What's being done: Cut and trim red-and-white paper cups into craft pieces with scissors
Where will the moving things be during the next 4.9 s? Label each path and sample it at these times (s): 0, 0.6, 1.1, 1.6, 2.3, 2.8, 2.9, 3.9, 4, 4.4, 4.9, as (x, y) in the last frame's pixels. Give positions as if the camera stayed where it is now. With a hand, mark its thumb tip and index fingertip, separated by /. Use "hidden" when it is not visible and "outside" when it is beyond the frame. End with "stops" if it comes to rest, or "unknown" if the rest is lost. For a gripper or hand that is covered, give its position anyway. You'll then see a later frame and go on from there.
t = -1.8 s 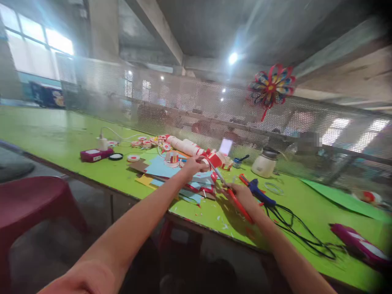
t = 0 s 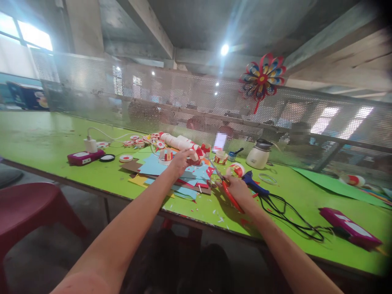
scissors with red and yellow handles: (225, 187) (225, 187) (222, 199) (221, 196) (221, 196) (221, 196) (221, 196) (220, 194) stops
short red-and-white paper cup base: (193, 156) (190, 153) (190, 155) (192, 157) (198, 156) (200, 158) (200, 157) (194, 152) (194, 152) (195, 150) (197, 149)
red, white and yellow cut paper cup: (236, 171) (236, 171) (236, 171) (237, 170) (221, 154) stops
left hand: (197, 151)/(195, 153) (192, 149)/(192, 150) (191, 148)/(192, 150) (196, 151)/(196, 154) (204, 157)/(200, 153) (206, 158)/(202, 154) (206, 158)/(203, 154) (191, 147)/(194, 148) (190, 146)/(193, 147) (192, 147)/(195, 142) (195, 148)/(197, 139)
right hand: (221, 183)/(222, 179) (221, 184)/(222, 179) (224, 185)/(224, 179) (236, 162)/(237, 160) (223, 149)/(223, 147) (222, 154)/(223, 152) (222, 154)/(222, 152) (236, 204)/(227, 193) (234, 203)/(226, 197) (228, 201)/(221, 197) (218, 197)/(219, 191)

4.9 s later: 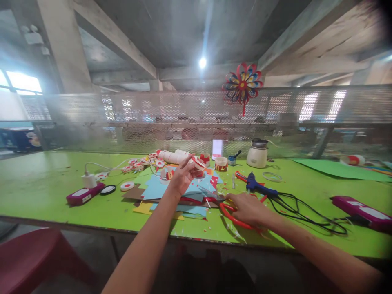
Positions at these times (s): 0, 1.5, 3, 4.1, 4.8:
scissors with red and yellow handles: (227, 206) (232, 201) (235, 198) (233, 200) (232, 200)
left hand: (195, 164)/(195, 154) (202, 168)/(201, 161) (202, 169)/(203, 167) stops
right hand: (229, 209)/(228, 202) (221, 196)/(220, 193) (224, 195)/(222, 194) (222, 198)/(220, 191) (223, 198)/(220, 195)

